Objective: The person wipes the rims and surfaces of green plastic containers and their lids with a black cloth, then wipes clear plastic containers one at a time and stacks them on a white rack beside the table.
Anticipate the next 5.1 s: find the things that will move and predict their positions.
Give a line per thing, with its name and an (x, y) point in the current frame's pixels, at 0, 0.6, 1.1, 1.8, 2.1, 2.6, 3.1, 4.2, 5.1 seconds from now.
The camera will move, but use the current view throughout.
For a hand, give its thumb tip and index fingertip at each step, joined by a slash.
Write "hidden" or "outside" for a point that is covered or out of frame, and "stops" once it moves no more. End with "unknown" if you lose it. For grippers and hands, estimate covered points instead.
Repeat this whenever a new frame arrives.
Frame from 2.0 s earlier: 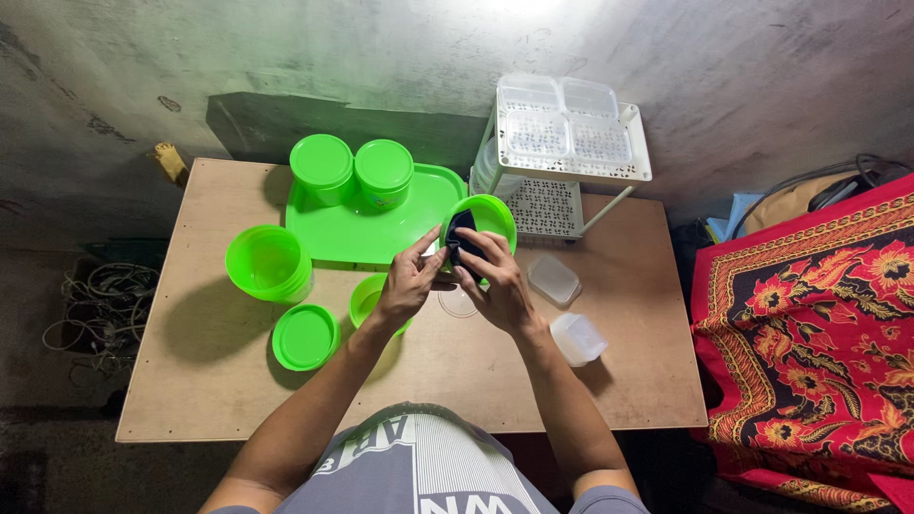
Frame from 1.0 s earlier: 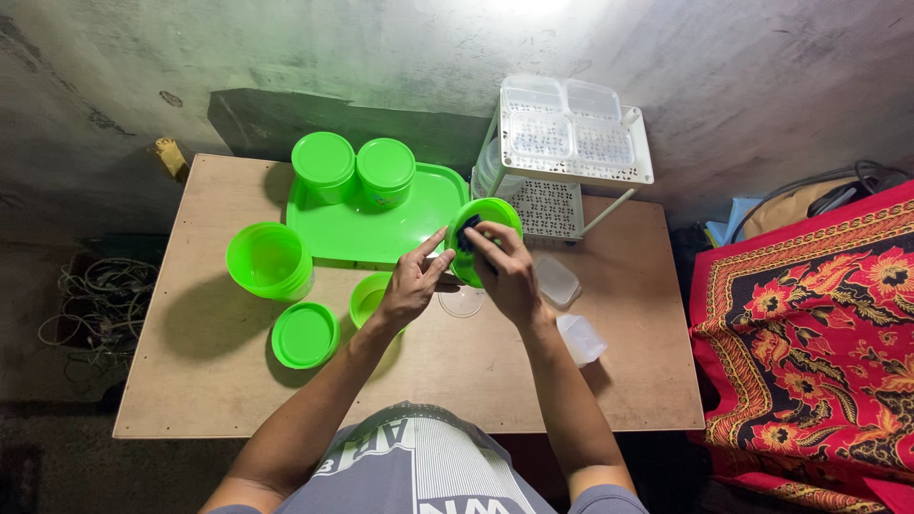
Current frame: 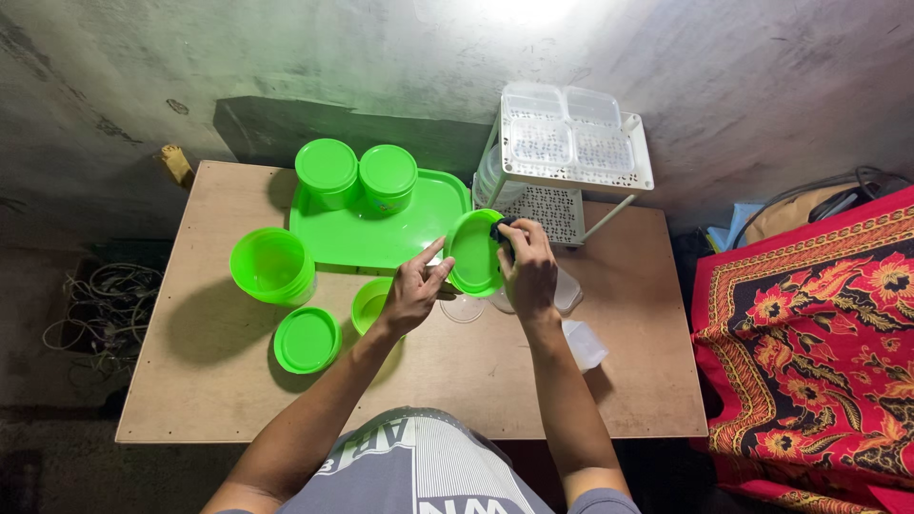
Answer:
round green plastic lid: (481, 251) (479, 246) (482, 245) (475, 237) (475, 238) (472, 238) (456, 232) (469, 245) (447, 230)
black cloth: (503, 236) (488, 230) (469, 252) (488, 237) (459, 251) (500, 237) (463, 255) (488, 235) (500, 240)
left hand: (451, 263)/(446, 236) (447, 264)/(446, 234) (450, 262)/(447, 233) (442, 252)/(439, 224) (441, 253)/(439, 225) (438, 253)/(435, 226) (421, 244)/(420, 218) (438, 256)/(436, 229) (425, 247)/(417, 211)
right hand: (501, 248)/(503, 228) (487, 240)/(486, 229) (469, 260)/(465, 246) (492, 238)/(489, 224) (458, 264)/(456, 248) (503, 248)/(504, 228) (473, 281)/(460, 261) (495, 251)/(493, 227) (508, 250)/(504, 226)

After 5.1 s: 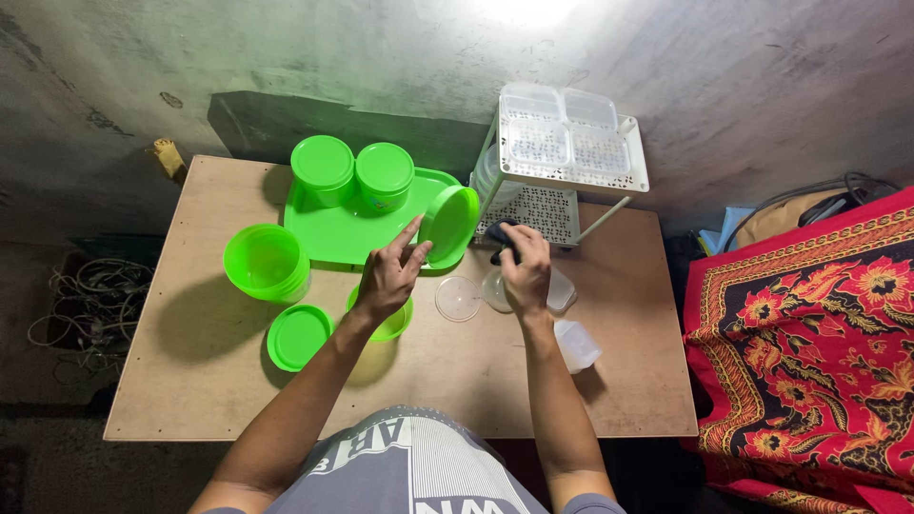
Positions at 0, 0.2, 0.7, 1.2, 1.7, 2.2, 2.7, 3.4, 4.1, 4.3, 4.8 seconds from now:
round green plastic lid: (450, 228) (463, 228) (486, 233) (468, 250) (472, 253) (469, 245) (469, 246) (465, 242) (474, 253) (478, 251) (486, 258)
black cloth: (501, 240) (517, 232) (533, 237) (529, 251) (479, 241) (478, 243) (510, 223) (494, 224) (501, 223) (524, 225) (484, 232)
left hand: (428, 245)/(420, 210) (442, 260)/(445, 227) (466, 287)/(466, 242) (440, 259)/(434, 235) (443, 256)/(445, 244) (438, 247)/(442, 238) (439, 250)/(445, 237) (437, 250)/(442, 235) (449, 260)/(452, 238) (450, 260)/(453, 240) (457, 268)/(459, 240)
right hand: (509, 250)/(506, 227) (521, 232)/(522, 214) (519, 243)/(522, 237) (557, 248)/(540, 235) (483, 268)/(474, 248) (485, 263)/(480, 242) (515, 241)/(512, 216) (500, 246)/(494, 226) (505, 243)/(495, 220) (529, 231)/(531, 209) (483, 256)/(470, 234)

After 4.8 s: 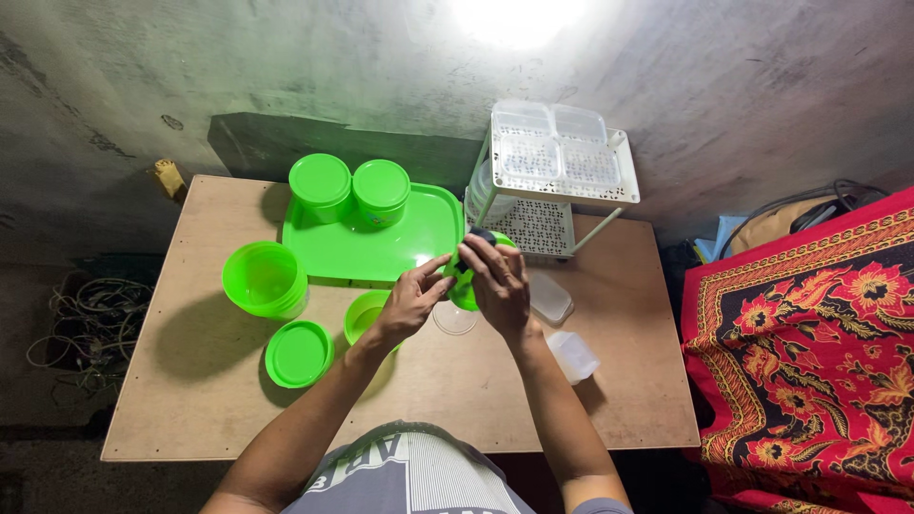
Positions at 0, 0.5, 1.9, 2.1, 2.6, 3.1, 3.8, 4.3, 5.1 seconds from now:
round green plastic lid: (480, 270) (468, 257) (465, 249) (470, 245) (466, 248) (464, 245) (455, 234) stops
black cloth: (477, 244) (497, 246) (494, 245) (449, 264) (517, 236) (477, 243) (463, 255) (476, 247) (464, 246)
left hand: (452, 280)/(453, 253) (442, 269)/(444, 246) (436, 258)/(437, 238) (437, 255)/(440, 234) (436, 259)/(436, 236) (433, 256)/(435, 234) (421, 247)/(425, 225) stops
right hand: (477, 268)/(463, 247) (501, 253)/(501, 234) (504, 261)/(502, 234) (459, 287)/(448, 265) (519, 242)/(527, 217) (488, 262)/(478, 237) (474, 279)/(454, 258) (486, 267)/(476, 249) (475, 263)/(472, 245)

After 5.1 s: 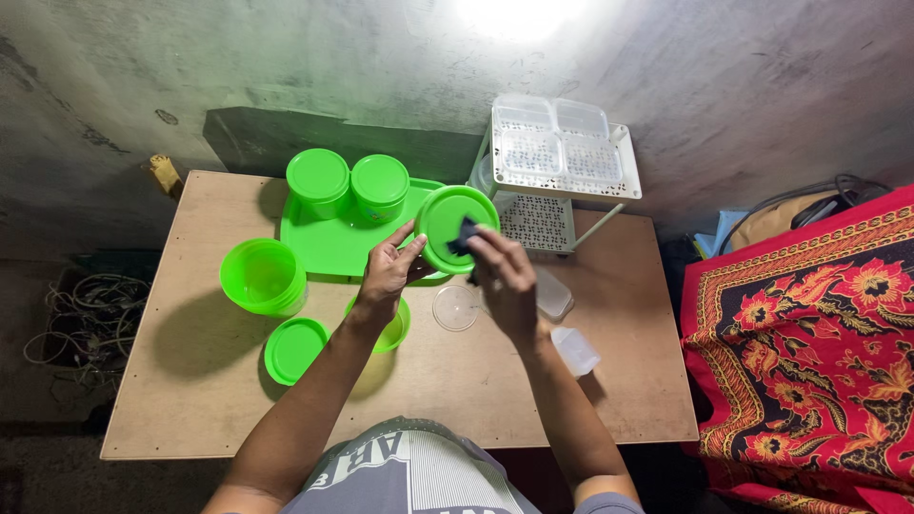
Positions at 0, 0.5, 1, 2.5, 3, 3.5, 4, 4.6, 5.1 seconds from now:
round green plastic lid: (458, 228) (463, 234) (464, 238) (472, 262) (472, 259) (467, 251) (456, 241) (448, 235) (446, 234)
black cloth: (466, 240) (509, 212) (472, 232) (472, 226) (460, 236) (509, 221) (454, 250) (473, 245) (492, 238)
left hand: (421, 239)/(425, 220) (428, 243)/(433, 222) (431, 247)/(433, 223) (442, 261)/(441, 242) (444, 259)/(450, 240) (436, 256)/(438, 234) (419, 243)/(427, 228) (415, 240)/(420, 225) (412, 236)/(415, 224)
right hand: (476, 257)/(473, 238) (519, 231)/(516, 202) (481, 251)/(469, 228) (481, 248)/(469, 225) (472, 249)/(463, 230) (519, 235)/(513, 206) (455, 288)/(447, 250) (487, 261)/(472, 238) (503, 257)/(488, 228)

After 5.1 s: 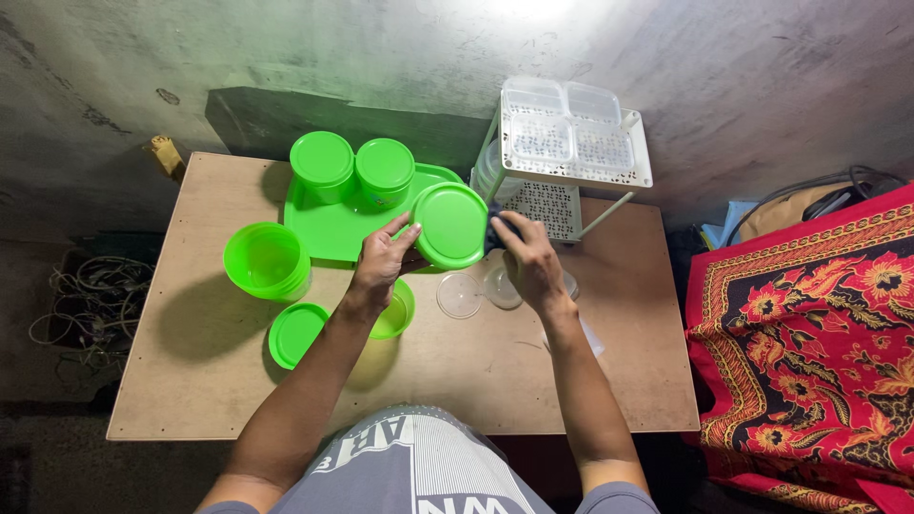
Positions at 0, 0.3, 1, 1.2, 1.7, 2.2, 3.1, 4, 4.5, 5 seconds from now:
round green plastic lid: (450, 224) (451, 225) (456, 229) (459, 230) (465, 235) (467, 234) (462, 233) (469, 237) stops
black cloth: (497, 228) (498, 227) (500, 210) (465, 234) (500, 208) (467, 245) (490, 220) (506, 208) (466, 248) (477, 225)
left hand: (416, 226)/(418, 213) (419, 229)/(418, 215) (422, 233)/(430, 217) (426, 235)/(432, 217) (431, 239)/(430, 220) (435, 239)/(438, 220) (430, 240)/(430, 218) (436, 245)/(439, 222) (433, 242)/(437, 220) (438, 248)/(439, 225)
right hand: (508, 247)/(493, 218) (490, 246)/(498, 216) (515, 220)/(513, 198) (481, 241)/(475, 226) (514, 223)/(504, 197) (464, 254)/(465, 240) (493, 232)/(481, 212) (506, 219)/(509, 206) (464, 259)/(455, 243) (479, 240)/(476, 221)

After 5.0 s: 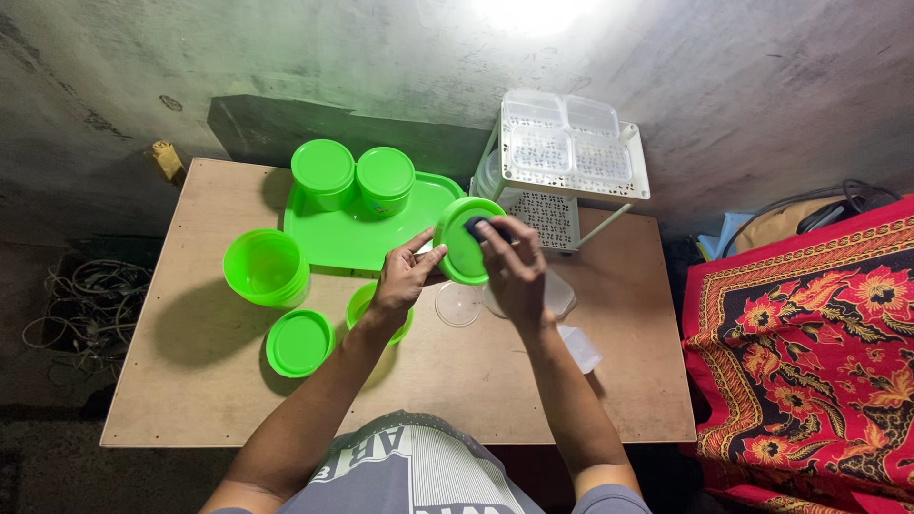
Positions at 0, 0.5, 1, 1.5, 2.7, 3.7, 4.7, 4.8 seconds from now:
round green plastic lid: (471, 240) (470, 243) (478, 252) (471, 233) (460, 230) (459, 219) (457, 212) (456, 210)
black cloth: (481, 228) (517, 206) (488, 230) (477, 232) (506, 208) (458, 256) stops
left hand: (442, 251)/(442, 228) (437, 250)/(437, 228) (447, 255)/(449, 231) (440, 246)/(442, 221) (427, 236)/(433, 218) (428, 231)/(428, 208) stops
right hand: (482, 244)/(480, 224) (514, 218)/(510, 194) (478, 235)/(468, 217) (480, 246)/(473, 231) (509, 221)/(503, 201) (465, 272)/(452, 254) (452, 275)/(451, 264) (459, 271)/(462, 263)

